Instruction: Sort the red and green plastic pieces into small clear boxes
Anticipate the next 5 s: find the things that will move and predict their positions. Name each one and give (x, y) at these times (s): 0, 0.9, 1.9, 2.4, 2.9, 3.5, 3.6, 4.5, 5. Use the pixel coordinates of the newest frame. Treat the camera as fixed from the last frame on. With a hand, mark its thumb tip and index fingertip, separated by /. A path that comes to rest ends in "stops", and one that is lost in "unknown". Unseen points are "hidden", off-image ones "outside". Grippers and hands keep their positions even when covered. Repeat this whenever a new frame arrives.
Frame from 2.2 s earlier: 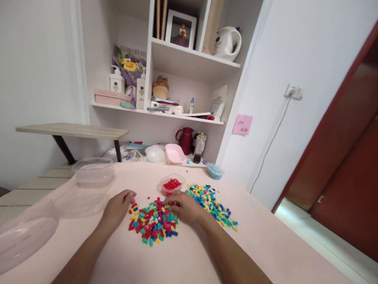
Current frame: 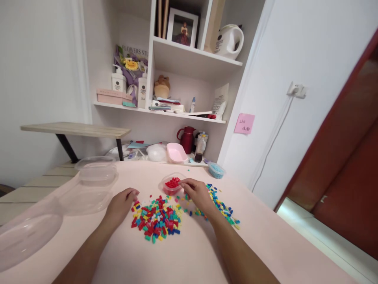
right hand: (182, 184)/(179, 187) (181, 203)/(176, 201) (174, 212)/(170, 211) (182, 183)/(180, 183) (181, 195)/(177, 195) (171, 226)/(163, 203) (170, 215)/(165, 204) (187, 202)/(180, 201) (180, 214)/(176, 214)

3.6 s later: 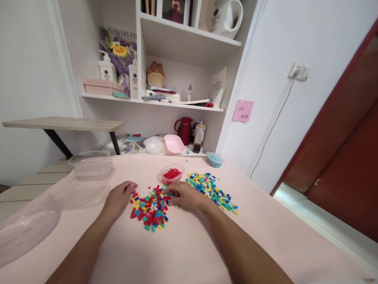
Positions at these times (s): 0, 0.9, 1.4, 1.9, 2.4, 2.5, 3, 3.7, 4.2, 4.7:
small red plastic piece: hidden hidden hidden hidden hidden hidden hidden (167, 187) (168, 181) (175, 169)
right hand: (169, 205)/(164, 195) (184, 191)/(178, 190) (178, 203)/(174, 203) (180, 197)/(176, 199) (177, 170)/(175, 166) (178, 172)/(176, 165) (171, 200)/(166, 199) (168, 190)/(168, 194) (169, 180)/(169, 185) (178, 171)/(175, 170)

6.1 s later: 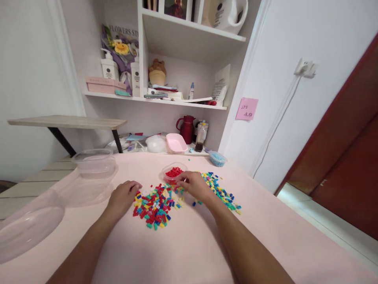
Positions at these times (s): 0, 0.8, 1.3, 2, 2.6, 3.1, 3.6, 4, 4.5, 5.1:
right hand: (179, 183)/(177, 185) (172, 193)/(170, 194) (181, 201)/(176, 203) (180, 201)/(176, 202) (177, 206)/(175, 206) (178, 172)/(175, 165) (173, 191)/(170, 195) (159, 210)/(153, 195) (152, 228)/(145, 208) (173, 202)/(167, 200)

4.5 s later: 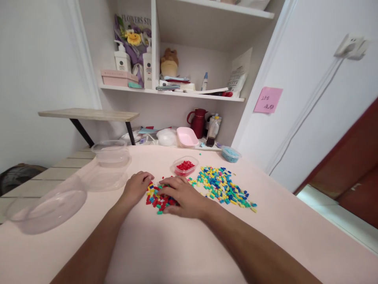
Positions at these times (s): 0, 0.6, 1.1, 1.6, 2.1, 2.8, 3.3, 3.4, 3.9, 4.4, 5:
left hand: (150, 177)/(153, 181) (149, 177)/(153, 180) (150, 176)/(153, 180) (150, 176)/(154, 180) (150, 177)/(154, 181) (151, 178)/(154, 183) (151, 180)/(155, 183) (152, 181)/(156, 183) (151, 183)/(155, 183) (153, 183)/(156, 183) (154, 185)/(157, 184)
right hand: (164, 216)/(157, 197) (184, 194)/(179, 191) (189, 182)/(186, 184) (191, 194)/(186, 193) (191, 198)/(186, 195) (193, 198)/(186, 194) (189, 173)/(186, 172) (191, 163)/(188, 153) (186, 182)/(181, 182) (183, 191)/(180, 190) (184, 191)/(179, 187)

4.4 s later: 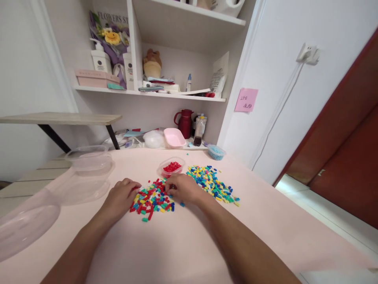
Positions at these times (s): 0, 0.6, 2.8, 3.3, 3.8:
left hand: (138, 189)/(142, 189) (138, 191)/(142, 189) (120, 259)/(134, 235) unknown
right hand: (169, 194)/(167, 193) (171, 194)/(166, 190) (170, 196)/(167, 200) (178, 205)/(170, 199) (179, 194)/(173, 191)

